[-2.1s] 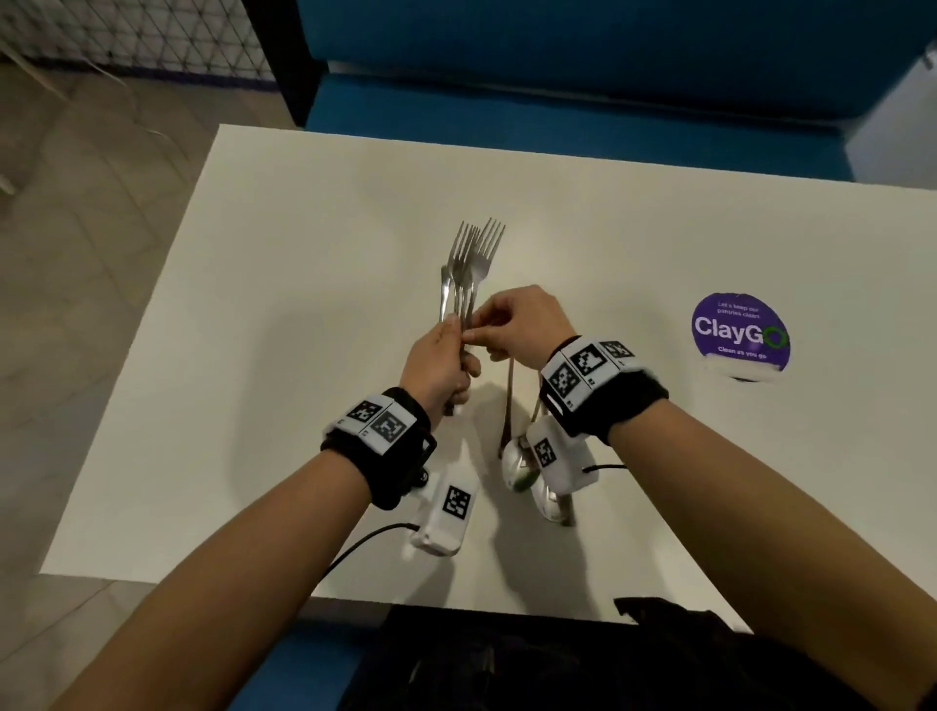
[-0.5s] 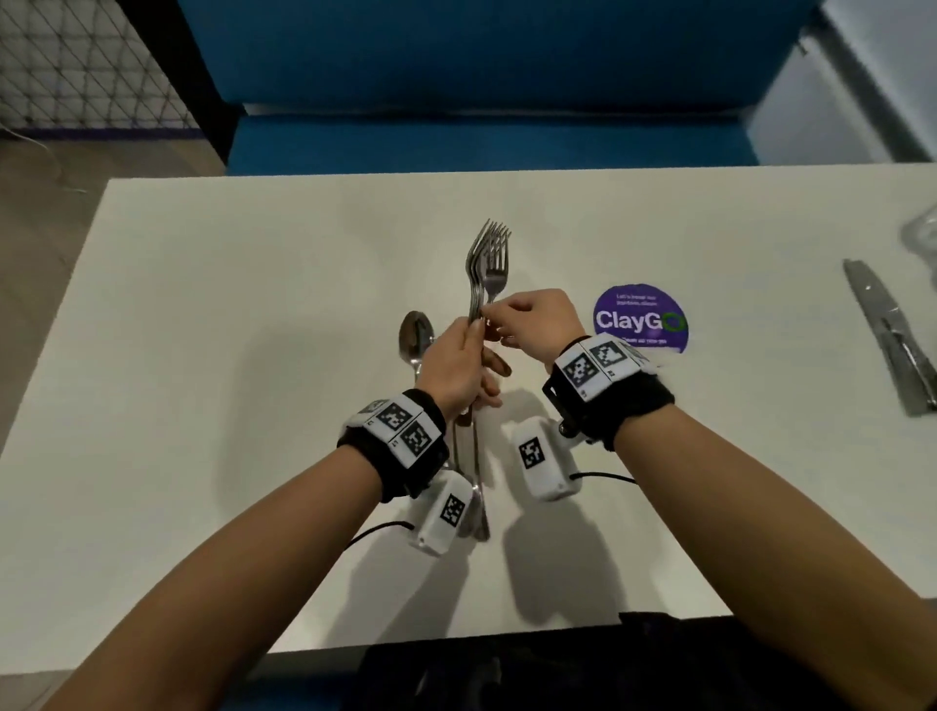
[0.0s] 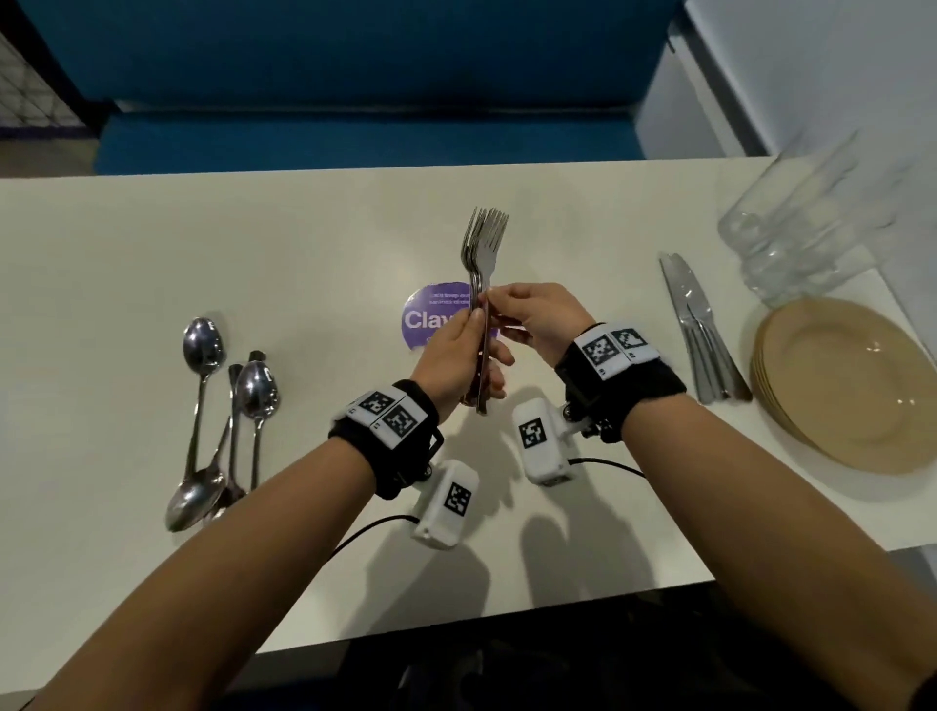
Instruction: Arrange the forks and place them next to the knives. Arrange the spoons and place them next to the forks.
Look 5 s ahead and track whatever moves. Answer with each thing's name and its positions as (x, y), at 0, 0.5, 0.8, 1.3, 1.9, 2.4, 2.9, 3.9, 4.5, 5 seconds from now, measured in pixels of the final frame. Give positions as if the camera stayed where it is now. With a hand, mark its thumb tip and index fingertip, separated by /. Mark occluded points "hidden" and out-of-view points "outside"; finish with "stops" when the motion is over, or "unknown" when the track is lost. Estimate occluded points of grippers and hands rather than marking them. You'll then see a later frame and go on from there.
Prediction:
bunch of metal forks: (480, 305) (599, 317) (647, 314) (653, 321) (670, 320) (668, 324) (655, 316) stops
bunch of metal spoons: (227, 428) (227, 428) (227, 428) (227, 428) (227, 428) (227, 428) (227, 428) (240, 426) (281, 318) (252, 315)
left hand: (478, 307)/(502, 323) (590, 323)/(610, 347) (647, 318)/(644, 358) (645, 326)/(665, 330) (666, 320)/(688, 328) (661, 323)/(662, 320) (437, 326)/(424, 313) (221, 399)/(211, 425) (230, 315)/(222, 317) (203, 330)/(219, 318)
right hand: (484, 294)/(480, 303) (584, 309)/(585, 330) (638, 309)/(641, 326) (652, 329)/(647, 333) (674, 332)/(664, 333) (666, 331)/(663, 332) (479, 336)/(477, 333) (268, 429)/(284, 439) (282, 321)/(276, 330) (256, 299)/(251, 305)

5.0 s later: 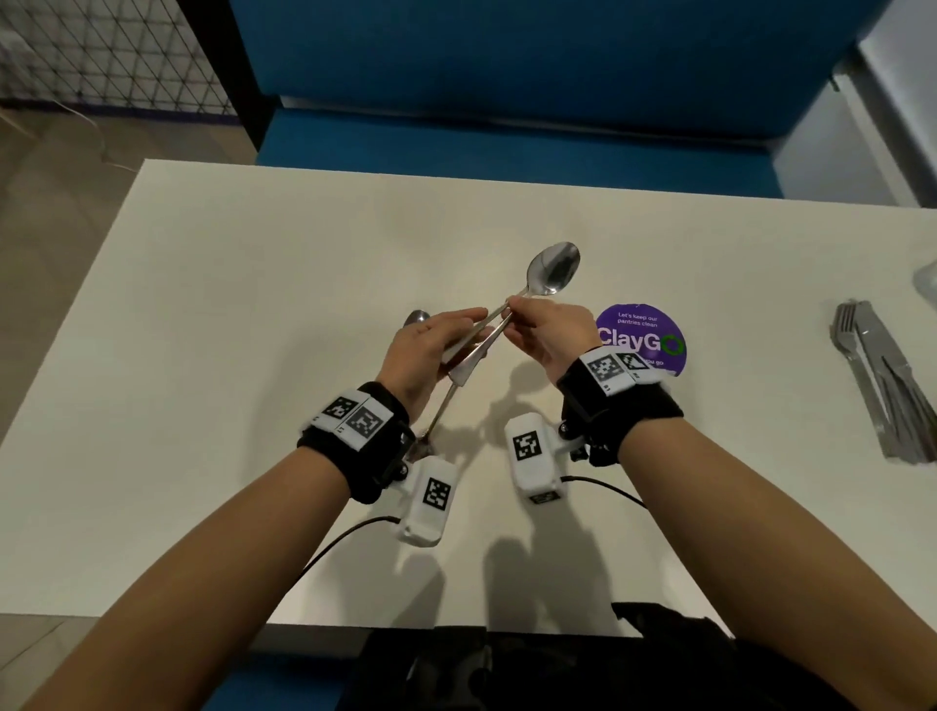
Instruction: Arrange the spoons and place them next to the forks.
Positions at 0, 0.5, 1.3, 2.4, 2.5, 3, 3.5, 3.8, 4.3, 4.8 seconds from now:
bunch of metal spoons: (505, 315) (453, 307) (401, 316) (382, 311) (379, 314) (361, 315) (430, 316) (556, 329) (799, 354) (809, 374)
left hand: (473, 324)/(487, 315) (432, 322)/(454, 331) (388, 329)/(405, 342) (363, 321)/(386, 336) (361, 327)/(376, 346) (346, 332)/(354, 348) (415, 330)/(427, 348) (538, 337)/(550, 366) (780, 373)/(778, 394) (805, 372)/(788, 366)
right hand: (510, 301)/(510, 306) (448, 303)/(441, 312) (451, 410)/(447, 405) (412, 357)/(433, 375) (397, 388)/(427, 391) (418, 404)/(428, 408) (429, 325)/(427, 317) (541, 323)/(538, 337) (787, 357)/(793, 371) (819, 380)/(821, 384)

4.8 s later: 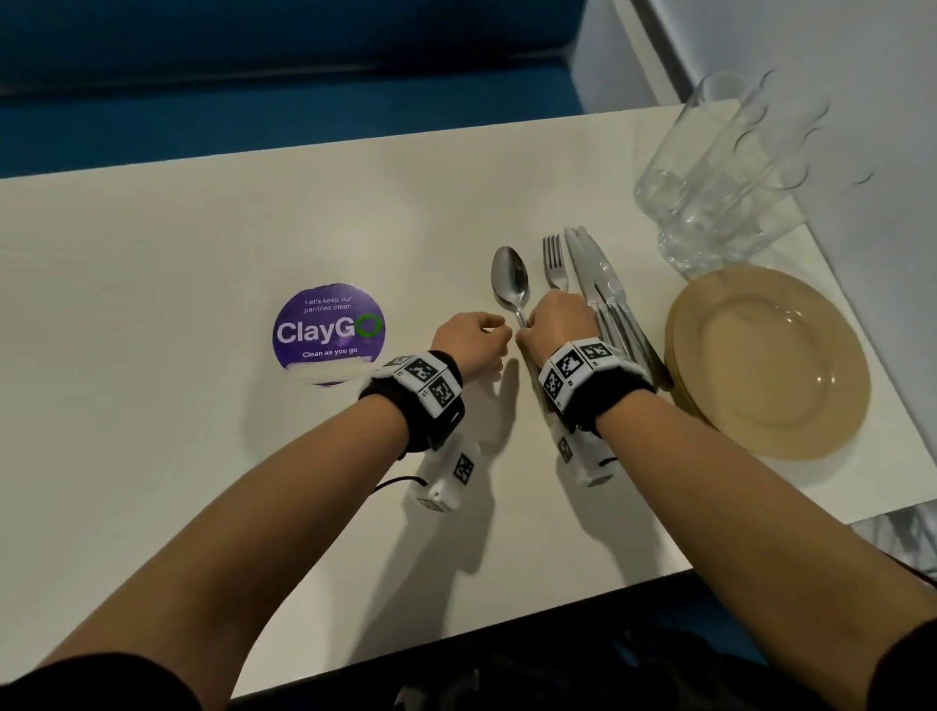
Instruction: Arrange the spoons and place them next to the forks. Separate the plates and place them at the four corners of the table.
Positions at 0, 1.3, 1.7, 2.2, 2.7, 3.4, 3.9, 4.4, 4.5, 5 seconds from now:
bunch of metal spoons: (524, 323) (543, 315) (539, 298) stops
tan plate: (764, 365) (764, 365) (764, 365) (764, 365) (663, 349) (389, 421) (403, 465) stops
tan plate: hidden hidden hidden hidden (664, 347) (466, 280) (367, 362) (20, 392) outside outside
tan plate: hidden hidden hidden hidden (664, 343) (466, 274) (370, 354) (68, 374) (9, 392) outside
tan plate: hidden hidden hidden hidden (679, 349) (458, 283) (357, 367) (10, 393) outside outside
left hand: (504, 326)/(502, 319) (544, 324)/(555, 336) (591, 305)/(586, 274) (721, 314)/(687, 273) (575, 296)/(585, 316) (269, 366)/(275, 364) (195, 386)/(232, 386) outside outside outside
right hand: (527, 329)/(533, 333) (548, 331)/(543, 331) (624, 296)/(636, 270) (816, 374)/(873, 361) (747, 343)/(771, 312) (534, 262)/(561, 258) (419, 327)/(449, 319) (98, 358)/(139, 322) (28, 379)/(58, 345) outside

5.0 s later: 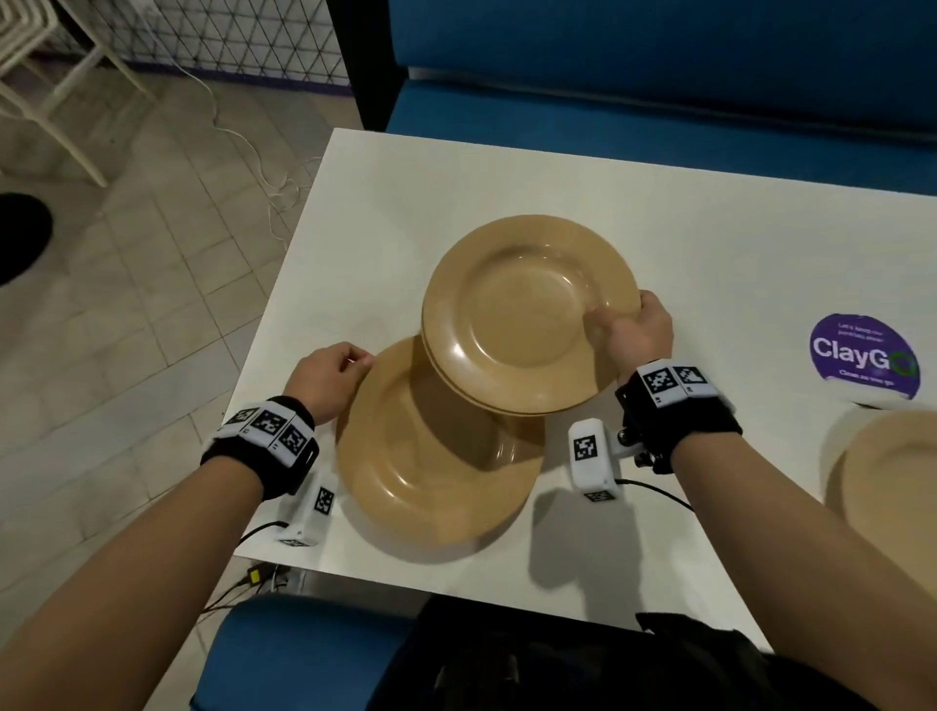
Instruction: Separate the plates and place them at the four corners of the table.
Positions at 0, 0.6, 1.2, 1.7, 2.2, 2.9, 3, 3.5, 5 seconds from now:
tan plate: (530, 312) (653, 282) (881, 256) (865, 254) stops
tan plate: (529, 317) (638, 278) (657, 257) (560, 235) (468, 215) (470, 218) (470, 217) (471, 205) (471, 205)
left hand: (369, 355)/(371, 365) (556, 254)/(549, 257) (607, 248)/(587, 250) (487, 232)/(480, 229) (393, 222)/(385, 198) (396, 222)/(388, 196) (396, 221)/(389, 196) (410, 260)/(366, 223) (409, 372)/(406, 327)
right hand: (591, 308)/(606, 298) (729, 277)/(732, 294) (892, 303)/(865, 321) (637, 266)/(655, 254) (526, 241)/(554, 209) (525, 249)/(551, 215) (525, 247)/(553, 215) (521, 282)/(546, 260) (529, 386)/(540, 367)

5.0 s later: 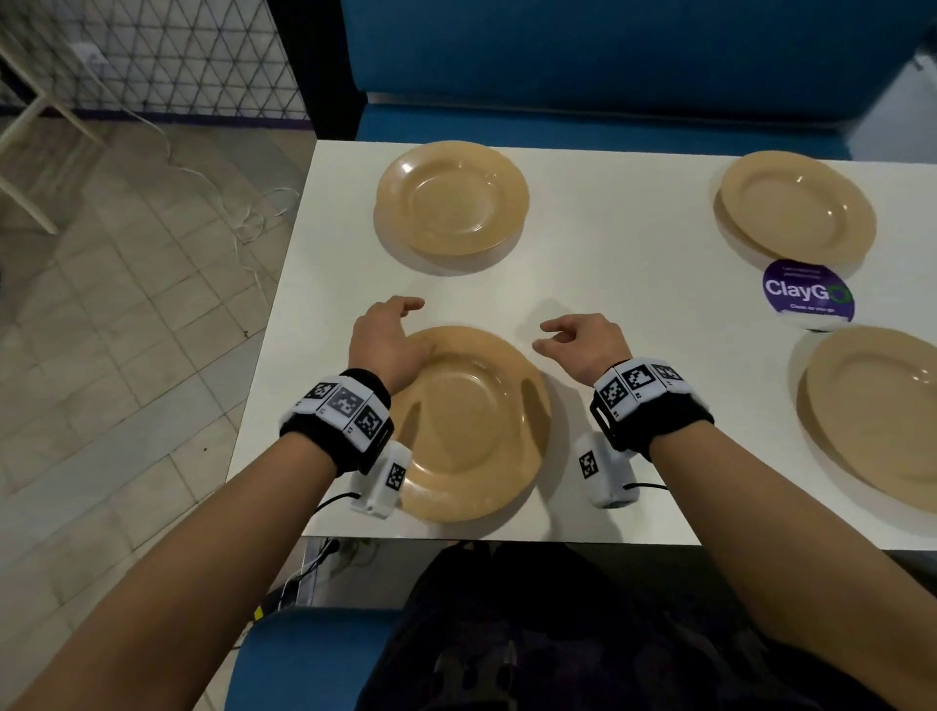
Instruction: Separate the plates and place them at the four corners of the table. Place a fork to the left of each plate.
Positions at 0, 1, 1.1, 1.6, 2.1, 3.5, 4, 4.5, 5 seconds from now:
tan plate: (881, 413) (881, 421) (882, 429) (890, 443) (899, 441) stops
left hand: (427, 337)/(417, 299) (832, 369)/(807, 335) (830, 378)/(813, 345) (829, 389)/(820, 361) (809, 302)/(773, 277) (882, 202)/(850, 163) outside outside outside
right hand: (536, 339)/(542, 325) (933, 353)/(918, 328) outside/(921, 340) outside/(923, 356) (929, 310)/(919, 295) outside outside outside outside

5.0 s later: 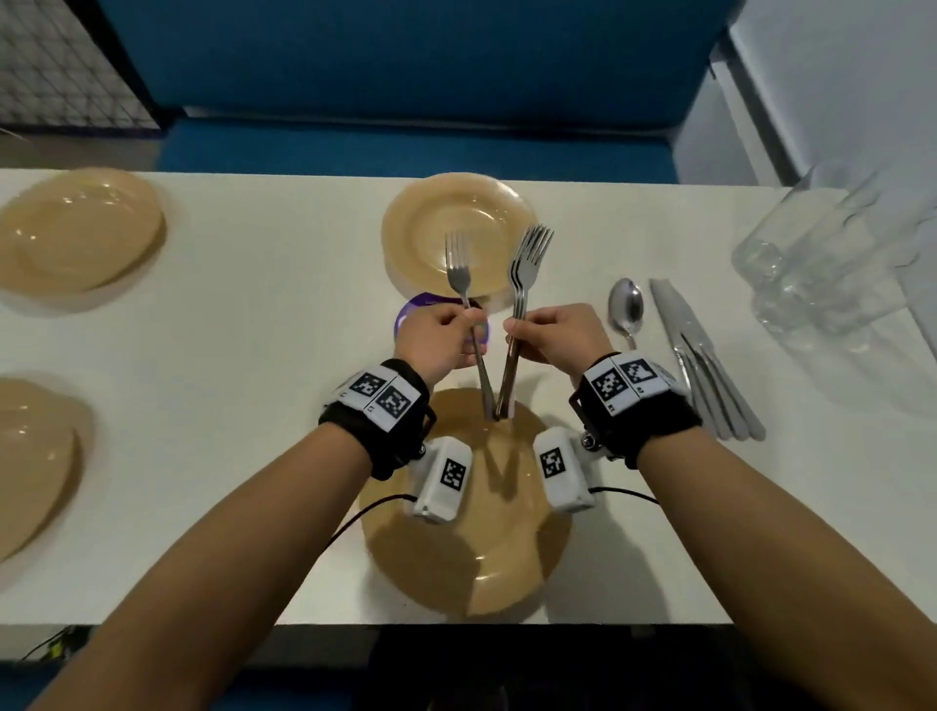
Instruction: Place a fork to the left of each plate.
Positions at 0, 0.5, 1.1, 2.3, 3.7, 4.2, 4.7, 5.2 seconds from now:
bunch of metal forks: (517, 323) (408, 383) (402, 400) (400, 408) (128, 335) (30, 359) (8, 367) outside
metal fork: (471, 323) (324, 475) (325, 489) (336, 511) (209, 467) stops
metal fork: hidden hidden hidden hidden (40, 352) outside outside outside
left hand: (473, 312)/(486, 318) (336, 454)/(333, 462) (341, 479)/(332, 464) (350, 494)/(343, 476) (35, 338)/(58, 341) outside outside outside
right hand: (504, 327)/(507, 334) (379, 389)/(391, 396) (373, 410)/(384, 411) (369, 418)/(379, 418) (71, 346)/(77, 345) outside outside outside

